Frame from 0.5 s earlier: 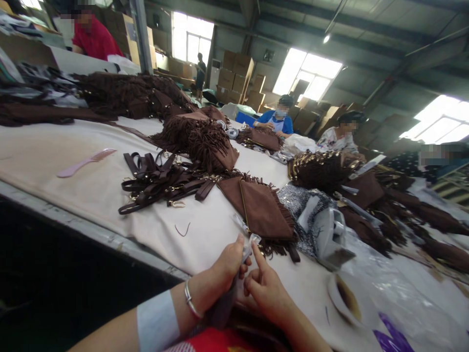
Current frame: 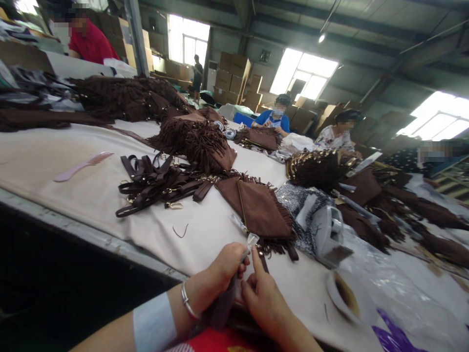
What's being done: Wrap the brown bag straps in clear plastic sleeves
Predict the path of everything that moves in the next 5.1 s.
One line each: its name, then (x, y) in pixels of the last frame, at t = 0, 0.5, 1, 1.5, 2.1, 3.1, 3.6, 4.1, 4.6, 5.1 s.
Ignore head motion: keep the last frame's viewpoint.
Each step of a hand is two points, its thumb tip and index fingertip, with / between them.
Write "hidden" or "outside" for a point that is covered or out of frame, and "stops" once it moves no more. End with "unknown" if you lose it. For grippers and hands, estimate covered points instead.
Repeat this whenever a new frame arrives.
plastic-wrapped brown strap: (232, 284) (231, 283) (229, 284) (229, 284) (234, 290) (251, 291) (266, 294) (264, 293) (265, 293) (253, 259)
brown strap with gold clasp: (264, 264) (264, 264) (272, 287) (273, 293) hidden hidden hidden hidden hidden hidden
left hand: (249, 247)/(250, 256) (247, 244)/(248, 254) (246, 244)/(246, 256) (246, 244)/(247, 256) (247, 254)/(249, 256) (251, 259)/(257, 264) (250, 249)/(253, 259) (250, 257)/(248, 265) stops
right hand: (245, 281)/(254, 248) (244, 283)/(255, 251) (266, 257)/(264, 268) (255, 252)/(257, 261) (245, 254)/(246, 261) (253, 254)/(252, 261) (259, 252)/(258, 260) (257, 255)/(258, 265) (253, 255)/(255, 270) (253, 258)/(255, 271)

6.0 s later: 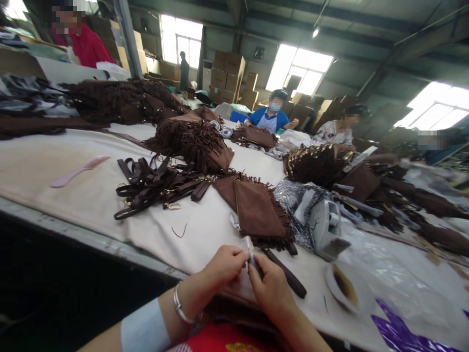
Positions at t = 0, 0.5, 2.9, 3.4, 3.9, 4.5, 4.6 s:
plastic-wrapped brown strap: (254, 261) (250, 256) hidden (268, 134) (259, 150) stops
brown strap with gold clasp: (285, 274) (285, 274) hidden hidden (275, 255) (257, 277) (265, 274)
right hand: (251, 264)/(245, 258) (258, 271)/(249, 261) unknown

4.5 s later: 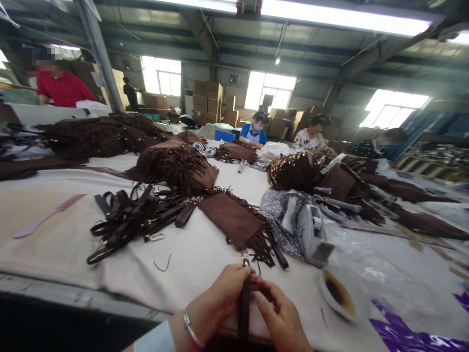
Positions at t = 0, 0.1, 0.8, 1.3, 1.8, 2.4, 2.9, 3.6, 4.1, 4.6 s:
brown fringed bag: (232, 219) (232, 219) (233, 212) (236, 222) (240, 218) (251, 217) (244, 208) stops
brown strap with gold clasp: (245, 303) (253, 297) (272, 249) (259, 293) (261, 298) (262, 288) (253, 269) (226, 267) (234, 250) (235, 248)
left hand: (257, 269)/(258, 275) (260, 270)/(263, 278) (239, 223)/(240, 224) (226, 224)/(226, 229) (240, 216)/(240, 218) (242, 205)/(242, 204) (237, 226)/(234, 227) (240, 233)/(239, 243) (244, 240)/(242, 240) (245, 239)/(243, 239)
right hand: (255, 294)/(252, 284) (256, 286)/(251, 280) (268, 230)/(262, 229) (256, 302)/(253, 296) (244, 256)/(247, 248) (253, 276)/(250, 285) (263, 289)/(258, 273) (255, 295)/(249, 301) (316, 275)/(315, 270) (361, 285)/(353, 286)

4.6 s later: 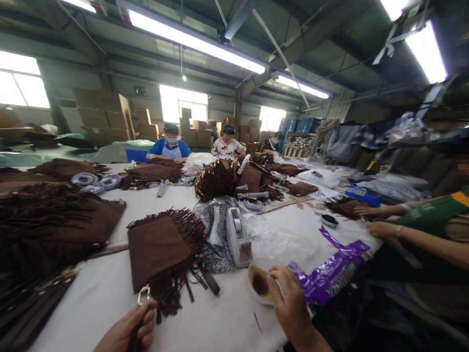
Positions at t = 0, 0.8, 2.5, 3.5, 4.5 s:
brown strap with gold clasp: (136, 332) outside outside (129, 328) (130, 322)
left hand: (154, 304)/(154, 303) (147, 308)/(146, 316) (142, 326)/(145, 305) (129, 330)/(139, 317) (135, 322)/(141, 316)
right hand: (271, 278)/(269, 281) (215, 247)/(212, 249) outside (170, 326)/(179, 337) (166, 332)/(173, 343)

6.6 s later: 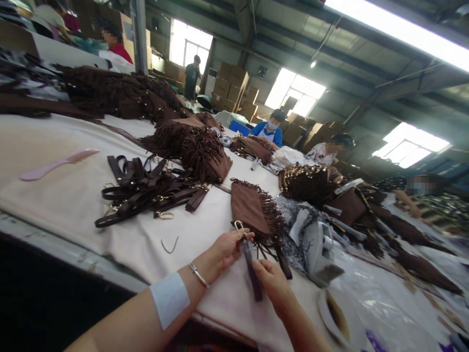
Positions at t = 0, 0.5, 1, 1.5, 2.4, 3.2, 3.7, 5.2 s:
brown strap with gold clasp: (251, 266) (254, 275) (254, 284) (258, 284) (253, 292) (257, 288) (253, 280) (241, 271)
clear plastic sleeve: (252, 274) (254, 282) (255, 290) (258, 289) (255, 300) (259, 294) (253, 282) (241, 274)
left hand: (245, 231)/(248, 231) (242, 228)/(245, 234) (247, 233)/(247, 236) (245, 234)/(246, 240) (236, 231)/(237, 234) (243, 235)/(243, 242) (243, 235)/(243, 237) (241, 229)/(242, 231)

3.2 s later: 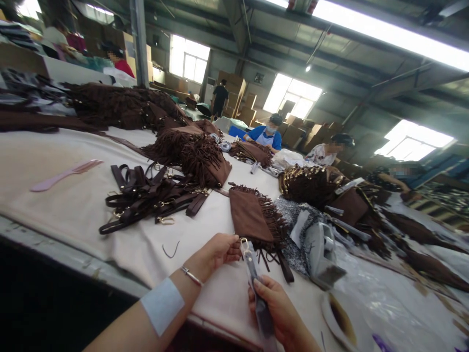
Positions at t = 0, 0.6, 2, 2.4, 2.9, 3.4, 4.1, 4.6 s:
brown strap with gold clasp: (257, 290) (253, 283) (241, 273) (238, 280) (238, 278) (224, 291) (225, 298) (219, 309)
clear plastic sleeve: (259, 296) (253, 285) (241, 277) (238, 282) (238, 278) (224, 294) (224, 302) (218, 315)
left hand: (242, 237)/(243, 244) (242, 238)/(243, 240) (241, 232)/(242, 234) (236, 227)/(239, 231) (232, 231)/(244, 242) (237, 255)/(237, 262) (230, 258)/(237, 269) (234, 261)/(234, 272)
right hand: (254, 280)/(254, 289) (247, 263)/(248, 273) (242, 279)/(243, 285) (238, 285)/(238, 294) (241, 282)/(239, 294) (251, 258)/(246, 260) (237, 240)/(235, 245) (235, 260)/(229, 262)

